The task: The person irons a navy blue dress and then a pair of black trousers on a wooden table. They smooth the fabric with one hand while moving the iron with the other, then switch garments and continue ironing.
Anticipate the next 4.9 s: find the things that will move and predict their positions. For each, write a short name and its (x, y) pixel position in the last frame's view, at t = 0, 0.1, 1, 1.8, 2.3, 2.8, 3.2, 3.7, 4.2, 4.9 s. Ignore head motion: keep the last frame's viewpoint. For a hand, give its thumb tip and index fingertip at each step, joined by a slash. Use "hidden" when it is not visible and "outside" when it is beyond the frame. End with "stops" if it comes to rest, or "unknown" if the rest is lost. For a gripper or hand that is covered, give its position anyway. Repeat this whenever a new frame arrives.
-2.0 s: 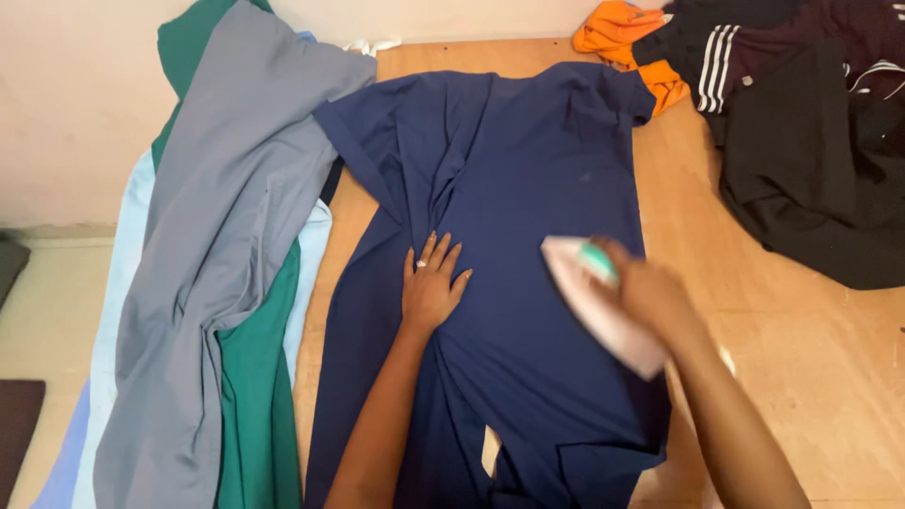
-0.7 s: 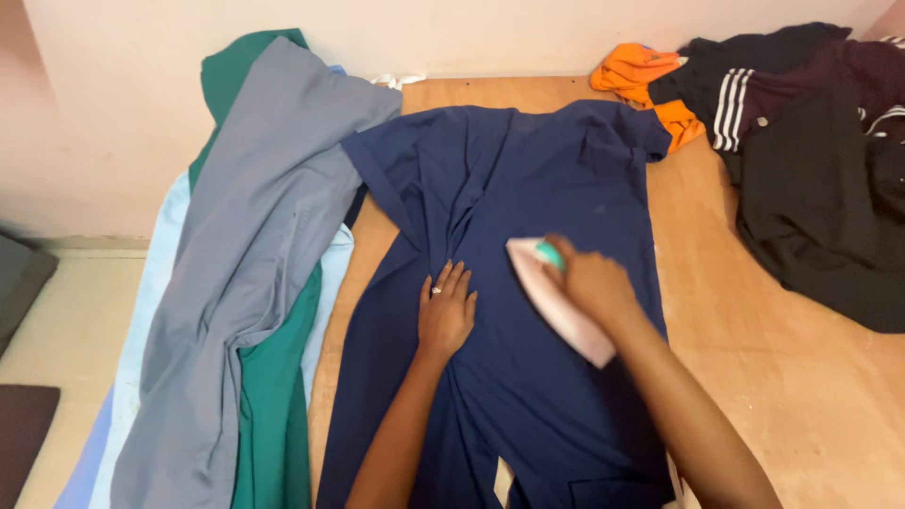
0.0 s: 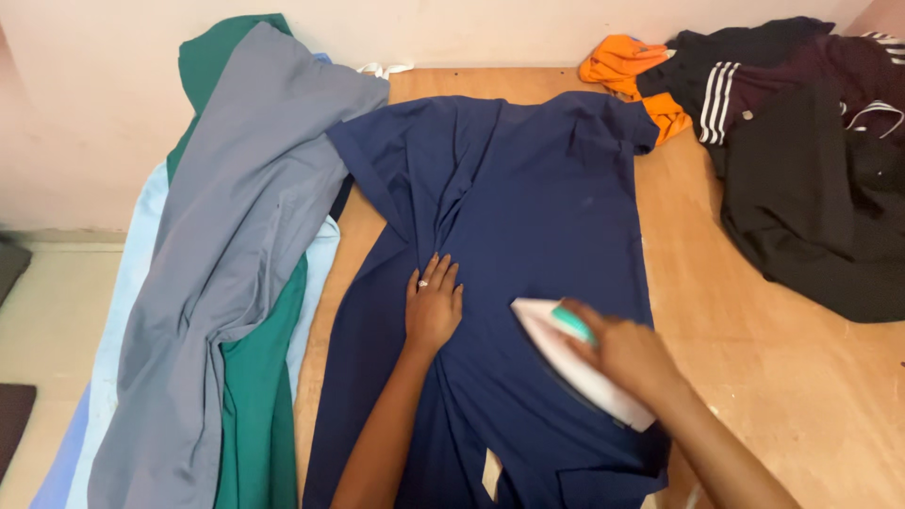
white and teal iron: (577, 358) (602, 323) (544, 318) (588, 359) (628, 268) (514, 320) (607, 243) (634, 338) (640, 272) (561, 274)
left hand: (460, 287)/(454, 267) (461, 288)/(455, 267) (462, 288)/(448, 258) (459, 289)/(450, 264) (441, 283)/(439, 258) (434, 284)/(424, 251) (437, 284)/(427, 261) (451, 291)/(424, 264) (452, 290)/(431, 257) (453, 294)/(438, 264)
right hand: (569, 334)/(567, 297) (597, 293)/(600, 261) (531, 294)/(531, 260) (577, 336)/(582, 297) (619, 227)/(631, 203) (502, 294)/(501, 258) (597, 200)/(612, 179) (629, 303)/(640, 274) (633, 228)/(647, 209) (549, 237)/(555, 209)

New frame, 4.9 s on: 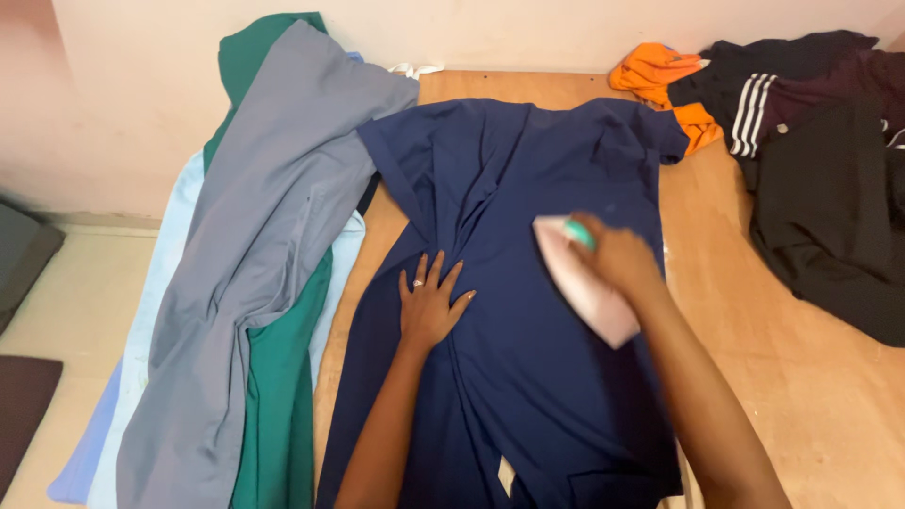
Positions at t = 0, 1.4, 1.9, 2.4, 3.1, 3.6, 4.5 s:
white and teal iron: (583, 277) (554, 330) (634, 279) (612, 338) (626, 249) (612, 346) (673, 400)
left hand: (472, 292)/(458, 261) (457, 281)/(453, 261) (497, 283)/(479, 254) (497, 284)/(479, 256) (495, 282)/(479, 255) (496, 285)/(480, 257) (487, 286)/(475, 260)
right hand: (572, 240)/(579, 212) (538, 313)/(531, 278) (623, 240)/(635, 215) (597, 314)/(599, 279) (619, 205)/(629, 194) (602, 314)/(601, 282) (663, 368)/(672, 332)

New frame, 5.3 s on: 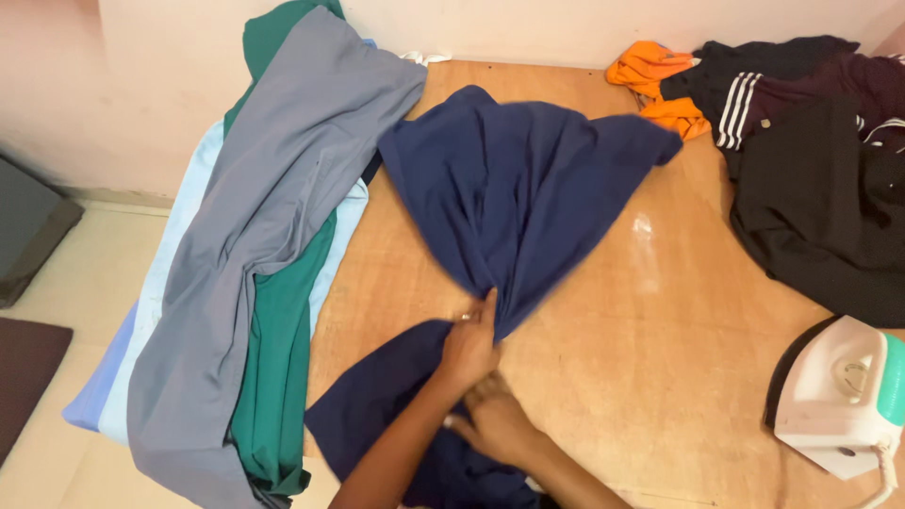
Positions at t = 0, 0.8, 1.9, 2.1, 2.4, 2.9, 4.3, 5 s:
navy blue dress: (492, 262) (362, 309) (284, 169) (278, 190) stops
black trousers: (812, 209) (812, 209) (803, 197) (795, 171) (758, 184) (571, 313) (525, 349) (497, 354)
left hand: (498, 343)/(491, 287) (107, 423)/(118, 348) (313, 260)/(279, 228) (343, 256)/(303, 221) (485, 266)/(461, 218) (502, 279)/(498, 252) (525, 217)/(534, 210) (403, 252)/(419, 231)
right hand: (464, 418)/(468, 394) (455, 262)/(450, 254) (766, 253)/(795, 250) (812, 209)/(820, 212) (823, 161)/(815, 159) (653, 240)/(696, 217) (587, 391)/(575, 322) (639, 375)/(620, 327)

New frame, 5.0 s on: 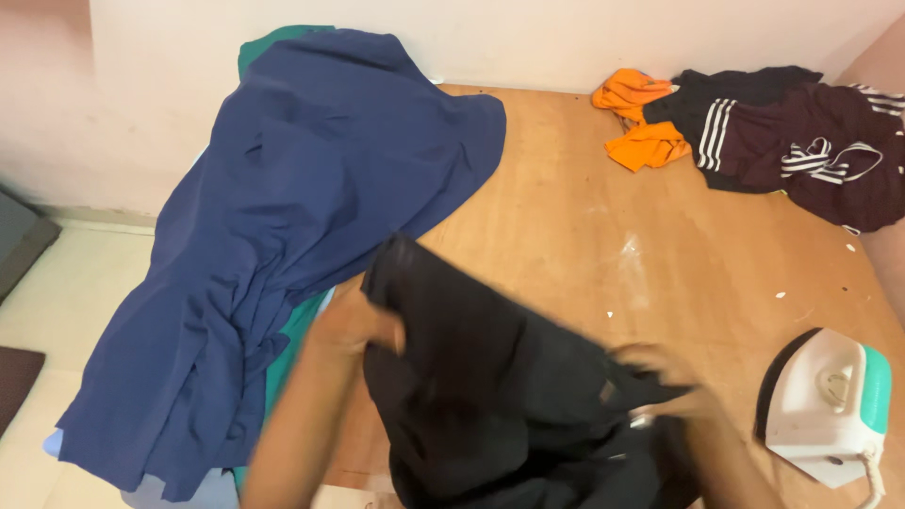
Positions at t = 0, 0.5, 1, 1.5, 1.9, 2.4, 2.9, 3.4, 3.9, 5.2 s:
black trousers: (502, 396) (559, 366) (579, 229) (602, 253) (575, 207) (567, 274) (575, 278) (569, 262) (567, 274) (571, 244)
left hand: (408, 298)/(422, 273) (323, 280)/(362, 255) (464, 173)/(440, 130) (515, 387)/(521, 337) (478, 320)/(486, 324) (493, 353)/(498, 356) (536, 308)/(524, 307) (470, 316)/(457, 288) (441, 337)/(425, 308) (473, 181)/(472, 154)
right hand: (644, 412)/(622, 361) (772, 440)/(727, 397) (683, 165)/(696, 138) (585, 404)/(595, 358) (663, 354)/(649, 349) (620, 351)/(633, 322) (635, 357)/(649, 325) (506, 348)/(514, 337) (590, 363)/(589, 354) (683, 192)/(720, 169)

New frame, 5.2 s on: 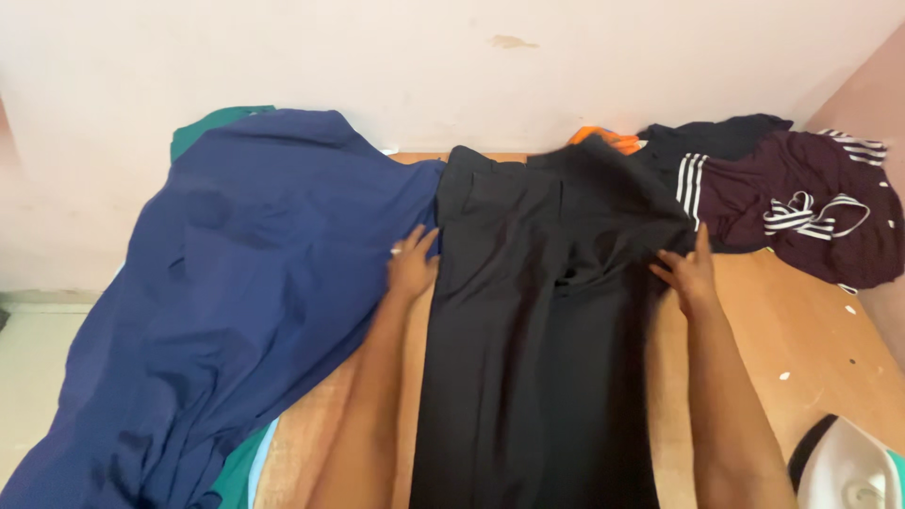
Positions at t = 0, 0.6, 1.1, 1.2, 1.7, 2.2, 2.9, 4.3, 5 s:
white and teal iron: (851, 471) (851, 471) (851, 471) (851, 471) (851, 471) (851, 471) (803, 485) (611, 378) (613, 464)
navy blue dress: (212, 318) (209, 322) (190, 348) stops
black trousers: (552, 318) (553, 330) (553, 330) (553, 330) (545, 344) (538, 370) (533, 380) stops
left hand: (438, 257)/(434, 228) (337, 285)/(307, 258) (478, 407)/(466, 356) (511, 448)/(499, 387) (453, 477)/(447, 413) outside outside outside outside
right hand: (666, 256)/(703, 227) (627, 315)/(631, 292) (799, 425)/(834, 398) (807, 438)/(848, 427) outside outside (810, 489)/(832, 420) (604, 345)/(611, 308) (612, 445)/(606, 397)

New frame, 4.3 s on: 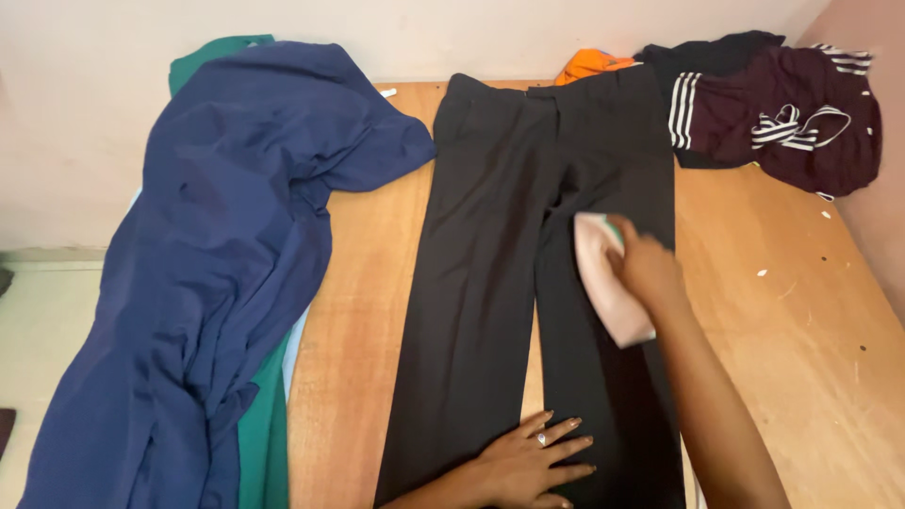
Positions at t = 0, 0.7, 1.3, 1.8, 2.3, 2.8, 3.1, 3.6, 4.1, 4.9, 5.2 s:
white and teal iron: (611, 277) (611, 347) (605, 382) (655, 289) (596, 365) (575, 346) (525, 384) (637, 353) (647, 288) (627, 274) (564, 301)
black trousers: (542, 262) (542, 262) (542, 262) (542, 262) (542, 262) (542, 262) (542, 262) (533, 258) (541, 264) (534, 279) (534, 279)
left hand: (562, 508)/(590, 471) (528, 495)/(532, 495) (535, 473)/(546, 459) (486, 320)/(466, 286) (456, 331)/(434, 299) (437, 327)/(434, 301) (432, 330)/(419, 298) (432, 325)/(416, 287) (492, 399)/(489, 395) (556, 495)/(575, 448) (555, 496)/(575, 454)
right hand: (606, 247)/(613, 214) (611, 330)/(606, 291) (605, 370)/(601, 328) (653, 260)/(666, 228) (596, 353)/(594, 309) (565, 329)/(566, 287) (518, 380)/(508, 327) (635, 336)/(643, 292) (647, 262)/(656, 224) (622, 246)/(633, 206) (562, 286)/(557, 244)

